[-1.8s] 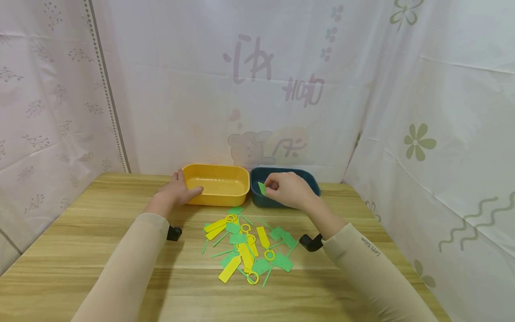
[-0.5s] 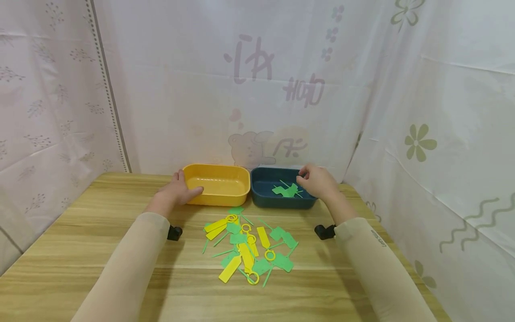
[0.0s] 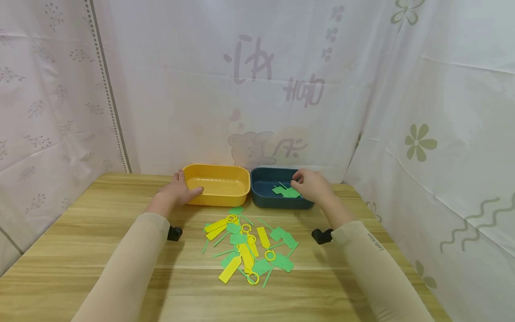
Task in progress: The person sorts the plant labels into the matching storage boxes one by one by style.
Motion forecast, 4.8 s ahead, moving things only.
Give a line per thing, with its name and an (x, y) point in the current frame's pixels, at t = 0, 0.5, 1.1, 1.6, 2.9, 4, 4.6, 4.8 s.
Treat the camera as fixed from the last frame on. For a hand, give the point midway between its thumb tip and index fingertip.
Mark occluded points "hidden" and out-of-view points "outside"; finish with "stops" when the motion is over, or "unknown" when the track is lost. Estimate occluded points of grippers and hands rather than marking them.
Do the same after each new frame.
green T-shaped plant label: (233, 229) (233, 229) (233, 229) (233, 229) (234, 232) (244, 208) (265, 186) (273, 182)
right hand: (301, 182) (285, 187) (268, 203) (252, 219) (244, 235) (259, 206) (279, 186) (287, 182)

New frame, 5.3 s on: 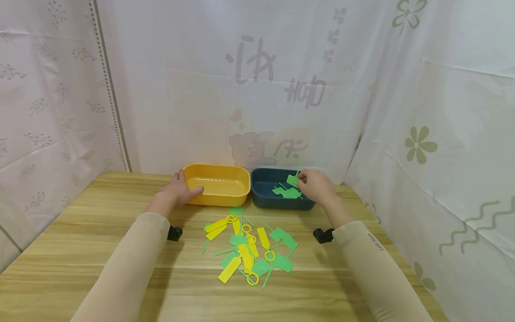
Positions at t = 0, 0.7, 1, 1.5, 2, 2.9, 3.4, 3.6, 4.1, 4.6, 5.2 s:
green T-shaped plant label: (293, 180) (293, 192) hidden hidden hidden hidden hidden hidden hidden hidden hidden
green T-shaped plant label: (237, 212) (237, 212) (237, 212) (237, 212) (237, 212) (237, 212) (236, 214) (237, 215) (237, 217) (237, 206) (246, 186)
right hand: (307, 180) (309, 188) (302, 188) (282, 194) (273, 206) (259, 223) (260, 224) (261, 224) (265, 220) (268, 209) (277, 193)

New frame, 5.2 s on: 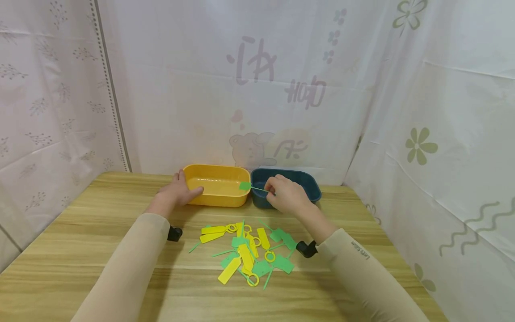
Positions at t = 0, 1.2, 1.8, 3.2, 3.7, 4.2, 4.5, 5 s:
green T-shaped plant label: (246, 186) (271, 195) stops
right hand: (277, 194) (302, 187) (284, 194) (253, 239) (255, 243) (247, 240) stops

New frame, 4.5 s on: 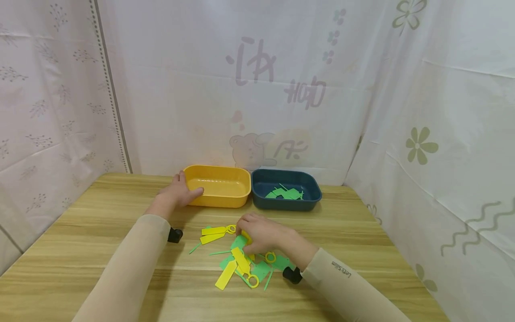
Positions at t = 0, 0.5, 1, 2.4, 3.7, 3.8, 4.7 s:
green T-shaped plant label: (238, 242) (240, 241) (243, 238) (279, 182) (291, 192) hidden hidden
right hand: (249, 243) (251, 239) (254, 236) (289, 181) (295, 187) (292, 190) (268, 237)

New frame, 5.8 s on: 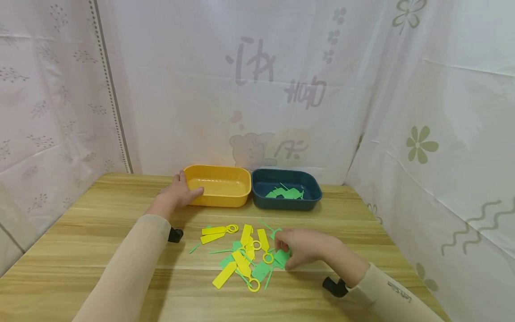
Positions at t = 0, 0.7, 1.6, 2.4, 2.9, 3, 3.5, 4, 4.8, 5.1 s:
green T-shaped plant label: (282, 258) (282, 248) (283, 194) (291, 175) (291, 193) (291, 193) hidden hidden hidden hidden
right hand: (293, 260) (294, 246) (293, 193) (301, 174) (300, 181) (299, 182) (294, 193) (286, 215) (297, 240) (297, 241)

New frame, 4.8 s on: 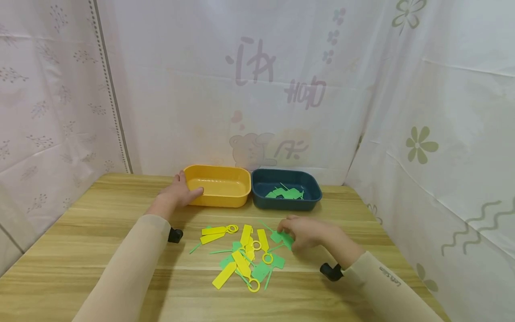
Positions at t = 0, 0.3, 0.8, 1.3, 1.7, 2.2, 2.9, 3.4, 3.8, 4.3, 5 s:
green T-shaped plant label: (288, 241) (288, 241) (290, 240) (292, 235) (291, 211) (293, 185) (305, 180) (302, 194) stops
right hand: (297, 241) (297, 241) (301, 243) (301, 241) (296, 218) (297, 190) (314, 177) (311, 184) (302, 190) (283, 209) (287, 237)

